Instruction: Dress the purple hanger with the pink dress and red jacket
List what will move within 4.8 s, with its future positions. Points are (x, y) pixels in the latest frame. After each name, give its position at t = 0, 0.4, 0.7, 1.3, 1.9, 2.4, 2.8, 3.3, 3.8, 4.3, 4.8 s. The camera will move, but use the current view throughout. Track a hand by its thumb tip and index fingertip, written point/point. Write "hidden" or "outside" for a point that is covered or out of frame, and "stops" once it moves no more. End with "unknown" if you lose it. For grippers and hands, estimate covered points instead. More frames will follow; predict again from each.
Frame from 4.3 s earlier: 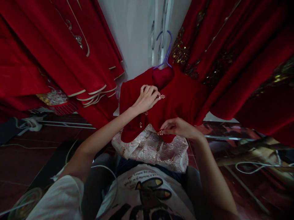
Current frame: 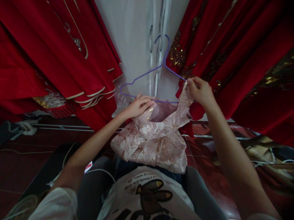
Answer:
pink brocade dress: (154, 134) (153, 131) (153, 130) (153, 131) (152, 129) (153, 128) (153, 129) (154, 134) (153, 149) stops
red jacket with pearl clasps: (186, 130) (186, 130) (186, 130) (186, 130) (186, 130) (153, 111) (118, 92) (135, 107) (138, 101) (138, 101) (153, 90)
purple hanger: (163, 70) (164, 69) (165, 69) (164, 69) (163, 68) (164, 68) (163, 68) (163, 67) (162, 63) stops
left hand: (152, 102)/(153, 105) (118, 91)/(118, 93) (118, 92)/(118, 93) (117, 89)/(118, 89) (123, 91)/(125, 94) unknown
right hand: (188, 80)/(186, 83) (192, 79)/(191, 82) (192, 79)/(191, 81) (192, 79)/(191, 81) (188, 79)/(188, 85) (188, 80)/(187, 85) (190, 80)/(191, 84) (185, 82)/(191, 88) (170, 99)/(169, 100) (168, 92)/(170, 88) (192, 86)/(190, 79)

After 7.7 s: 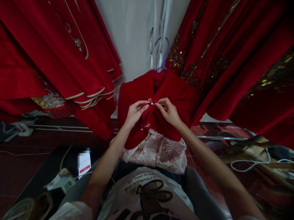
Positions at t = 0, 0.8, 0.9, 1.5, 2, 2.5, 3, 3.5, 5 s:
left hand: (150, 106)/(149, 103) (156, 104)/(153, 104) (155, 104)/(153, 104) (155, 105)/(154, 106) (154, 104)/(154, 106) (155, 104)/(152, 101) (156, 110)/(157, 108) (139, 111)/(133, 108) (137, 119)/(136, 117)
right hand: (157, 105)/(158, 103) (157, 104)/(159, 99) (158, 104)/(159, 99) (156, 105)/(158, 100) (156, 105)/(157, 100) (156, 106)/(159, 98) (169, 118)/(170, 112) (159, 126)/(158, 118) (150, 115)/(148, 113)

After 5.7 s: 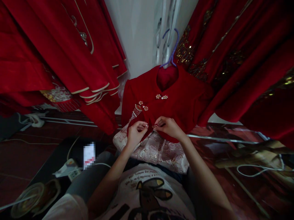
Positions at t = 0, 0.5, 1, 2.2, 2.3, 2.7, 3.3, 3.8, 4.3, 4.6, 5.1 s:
red jacket with pearl clasps: (162, 104) (162, 103) (161, 103) (162, 104) (162, 104) (162, 103) (163, 105) (163, 104) (164, 105) (164, 104) (164, 92)
left hand: (148, 127)/(147, 125) (149, 126)/(148, 124) (147, 127)/(147, 123) (150, 127)/(149, 126) (150, 127)/(149, 126) (149, 122)/(147, 121) (144, 107)/(145, 105) (146, 106)/(147, 107) (165, 98)/(165, 97) (163, 98)/(165, 99) (150, 95)/(145, 99)
right hand: (155, 128)/(155, 125) (151, 124)/(151, 123) (152, 124)/(151, 123) (153, 127)/(153, 125) (152, 127)/(153, 125) (153, 128)/(155, 126) (157, 128)/(158, 126) (157, 128)/(158, 126) (163, 130)/(163, 128) (170, 118)/(169, 116) (165, 89)/(181, 83)

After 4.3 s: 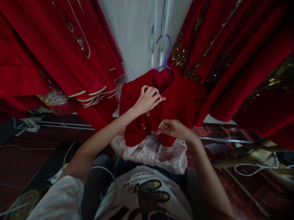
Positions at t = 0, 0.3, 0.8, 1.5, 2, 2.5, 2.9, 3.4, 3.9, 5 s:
pink brocade dress: (151, 152) (151, 152) (151, 152) (154, 130) (154, 130) (153, 132) (154, 133) (154, 135) (156, 134) (152, 131)
red jacket with pearl clasps: (161, 106) (160, 106) (160, 93) (163, 93) (130, 117) stops
purple hanger: (165, 62) (165, 62) (165, 62) (165, 62) (165, 62) (165, 62) (165, 62) (165, 62) (160, 69) (166, 69)
left hand: (160, 100)/(160, 98) (159, 100)/(161, 101) (146, 97)/(141, 101) (131, 88)/(130, 88) (128, 84)/(128, 87) (126, 102)/(125, 105) (145, 112)/(143, 111) (141, 101)/(140, 103) (137, 101)/(135, 102) (118, 93)/(119, 96)
right hand: (159, 131)/(159, 130) (165, 119)/(165, 117) (160, 91)/(176, 85) (199, 78)/(196, 91) (211, 86)/(205, 85) (200, 98)/(201, 91) (193, 100)/(198, 95) (195, 115)/(195, 110) (221, 106)/(225, 94) (198, 83)/(196, 84)

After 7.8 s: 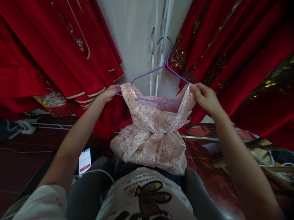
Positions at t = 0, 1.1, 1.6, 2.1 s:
pink brocade dress: (153, 131) (157, 135) stops
red jacket with pearl clasps: (116, 110) (138, 105) (138, 104) (138, 100)
left hand: (126, 90)/(126, 90) (147, 79)/(144, 72) (144, 85)/(142, 88) (142, 85)/(139, 88)

